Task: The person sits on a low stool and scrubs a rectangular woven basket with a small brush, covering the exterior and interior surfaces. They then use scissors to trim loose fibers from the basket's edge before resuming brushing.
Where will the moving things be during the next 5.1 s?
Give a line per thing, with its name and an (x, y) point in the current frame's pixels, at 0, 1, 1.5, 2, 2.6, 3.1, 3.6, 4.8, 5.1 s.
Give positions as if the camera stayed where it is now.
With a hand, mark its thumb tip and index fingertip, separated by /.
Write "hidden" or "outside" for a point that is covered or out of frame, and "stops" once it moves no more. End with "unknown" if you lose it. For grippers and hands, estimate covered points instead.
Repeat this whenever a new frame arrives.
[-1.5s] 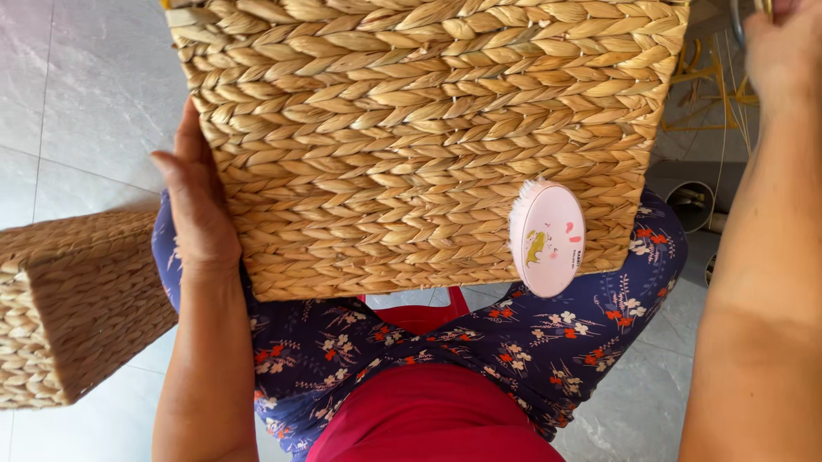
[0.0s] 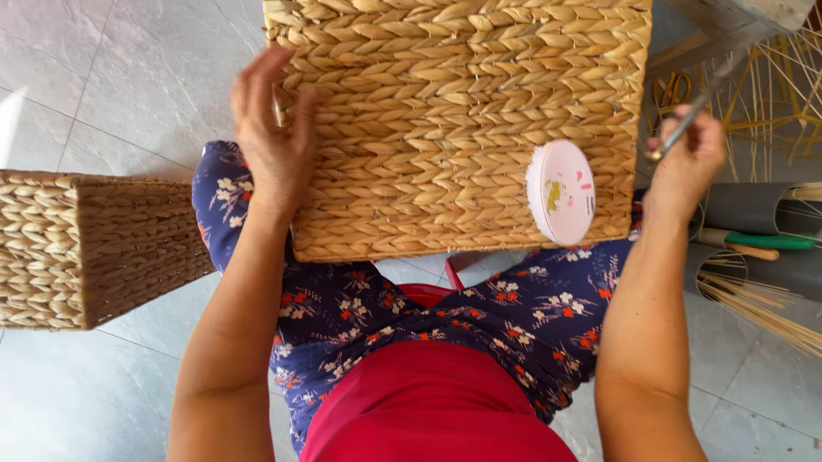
rectangular woven basket: (460, 126) (461, 121) (448, 138) (431, 162) (430, 189) (428, 191) (435, 192) stops
metal scissors: (687, 118) (528, 60) (520, 65) (501, 155) (479, 263) (469, 251) (461, 244) (461, 242) (477, 251)
left hand: (321, 88)/(294, 52) (447, 16)/(449, 11) unknown
right hand: (663, 118)/(681, 103) (553, 106)/(547, 44) (545, 105)/(538, 57) unknown

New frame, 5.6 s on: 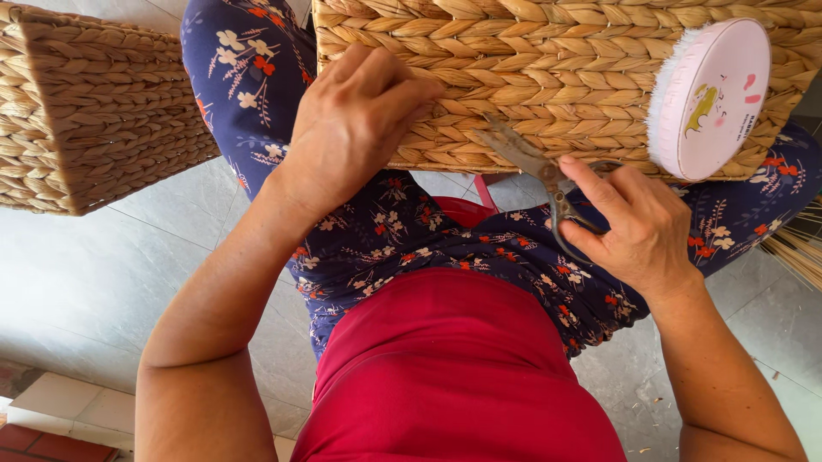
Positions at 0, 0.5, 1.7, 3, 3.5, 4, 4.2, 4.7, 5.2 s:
rectangular woven basket: (552, 77) (543, 76) (544, 89) (576, 81) (575, 83) (590, 61) (593, 37) stops
metal scissors: (548, 173) (514, 154) (532, 183) (617, 192) (607, 181) (591, 164) (595, 176) (599, 171) (587, 183)
left hand: (419, 108)/(428, 95) (428, 113)/(433, 98) (437, 145)/(430, 137) (545, 116)/(560, 108) (564, 102)/(562, 97) (569, 98)/(570, 86) (593, 136)/(621, 116) outside (470, 223)/(507, 220)
right hand: (565, 221)/(568, 162) (542, 203)/(528, 142) (556, 231)/(548, 174) (603, 236)/(636, 184) (604, 228)/(628, 173) (598, 214)/(612, 153) (598, 217)/(614, 160) (597, 202)/(617, 153) (594, 213)/(608, 165)

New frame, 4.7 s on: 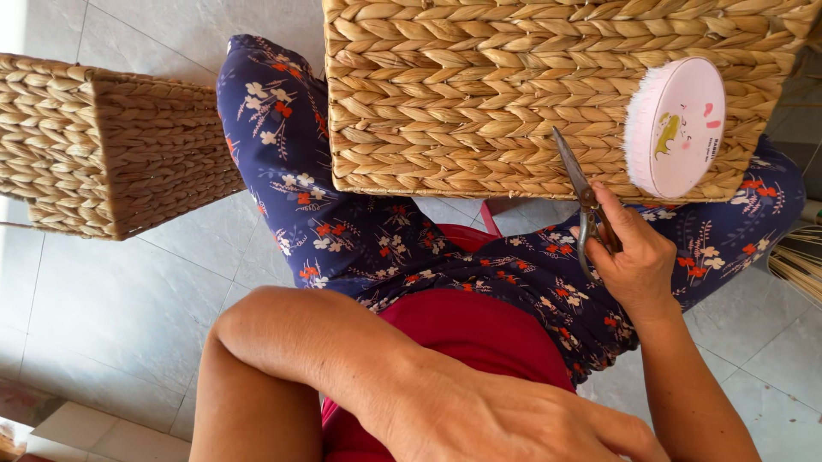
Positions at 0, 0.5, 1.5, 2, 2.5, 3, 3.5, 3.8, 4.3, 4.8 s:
rectangular woven basket: (552, 90) (552, 90) (540, 23) (524, 36) (485, 71) (477, 92) (477, 95) (485, 93) (503, 111) (531, 115)
pink oval brush: (676, 128) (676, 128) (676, 128) (676, 128) (514, 153) (756, 174) (720, 164) (566, 147) (708, 156) (583, 160)
left hand: outside (447, 242)/(475, 237) (348, 5)/outside (341, 11)/outside (320, 31)/outside (315, 29)/outside (315, 33)/outside (319, 28)/outside (321, 28)/outside (329, 34)/(332, 4)

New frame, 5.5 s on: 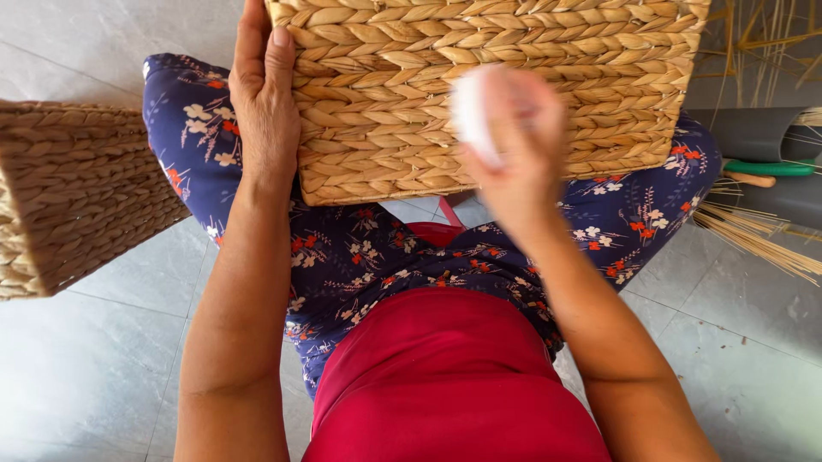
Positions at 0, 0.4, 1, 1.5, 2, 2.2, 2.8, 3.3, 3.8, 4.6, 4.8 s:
rectangular woven basket: (485, 90) (464, 85) (464, 64) (465, 48) (467, 42) (493, 36) (493, 37) (494, 19) (490, 22) (488, 32) (492, 32)
pink oval brush: (488, 115) (522, 81) (553, 17) outside outside outside outside outside (359, 56) (698, 61) (690, 56)
left hand: (279, 35)/outside (275, 28)/outside (278, 27)/outside (281, 24)/outside (283, 24)/outside (283, 22)/outside (284, 26)/outside (277, 17)/outside (271, 13)/outside outside outside
right hand: (470, 148)/(494, 88) (500, 115)/(546, 58) (525, 47)/outside outside outside outside outside (408, 2)/outside (325, 82)/(328, 14) (752, 31)/(742, 10) (742, 28)/(721, 2)

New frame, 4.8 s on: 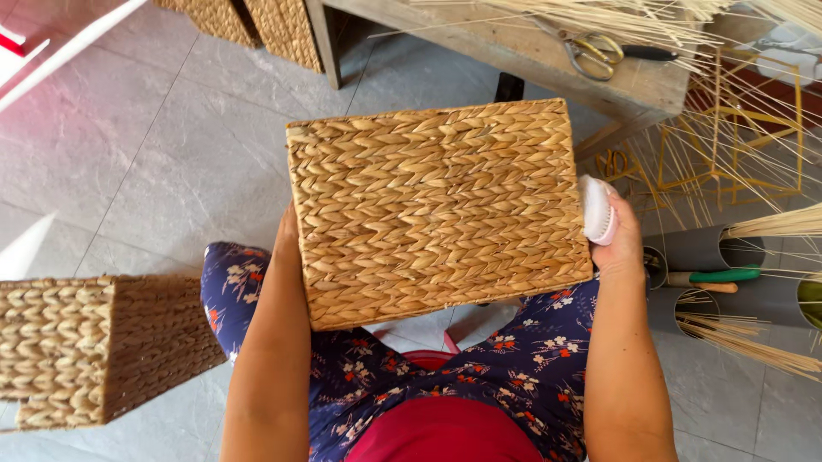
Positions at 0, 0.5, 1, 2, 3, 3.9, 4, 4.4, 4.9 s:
rectangular woven basket: (439, 212) (458, 222) (466, 217) (470, 276) (453, 313) (425, 316) (421, 314) (423, 316) (414, 316)
pink oval brush: (597, 209) (642, 228) hidden hidden (385, 343) (388, 319) (466, 323) (420, 362) (545, 296)
left hand: (308, 158)/(338, 153) (289, 190)/(318, 176) (214, 207)/(273, 162) (271, 296)/(270, 232) (256, 367)/(202, 356) (247, 395)/(187, 397) (246, 392)/(182, 393) (245, 388)/(178, 393) (251, 388)/(184, 386)
right hand: (614, 191)/(598, 177) (669, 224)/(653, 190) (668, 216)/(648, 185) (684, 260)/(664, 223) (387, 382)/(403, 325) (380, 337)/(383, 311) (454, 345)/(467, 314) (411, 382)/(420, 354) (522, 302)/(542, 283)

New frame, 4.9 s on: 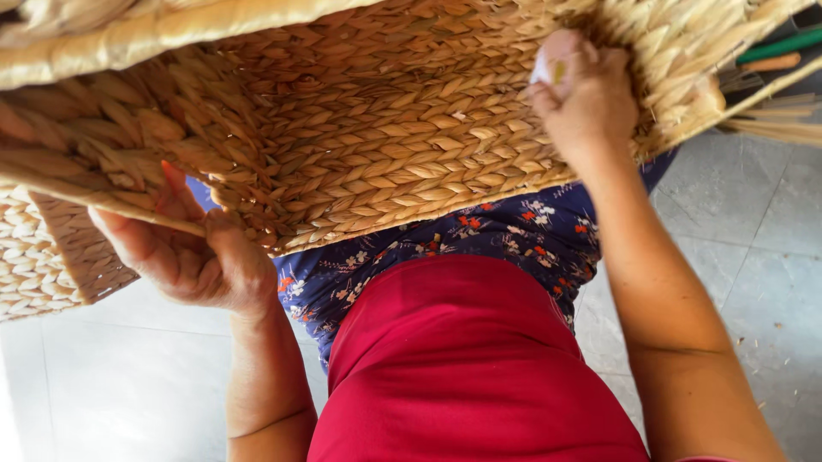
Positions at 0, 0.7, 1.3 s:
pink oval brush: (556, 64) (562, 97) (592, 135)
right hand: (525, 80)/(551, 45) (540, 116)/(574, 56) (551, 156)/(588, 95)

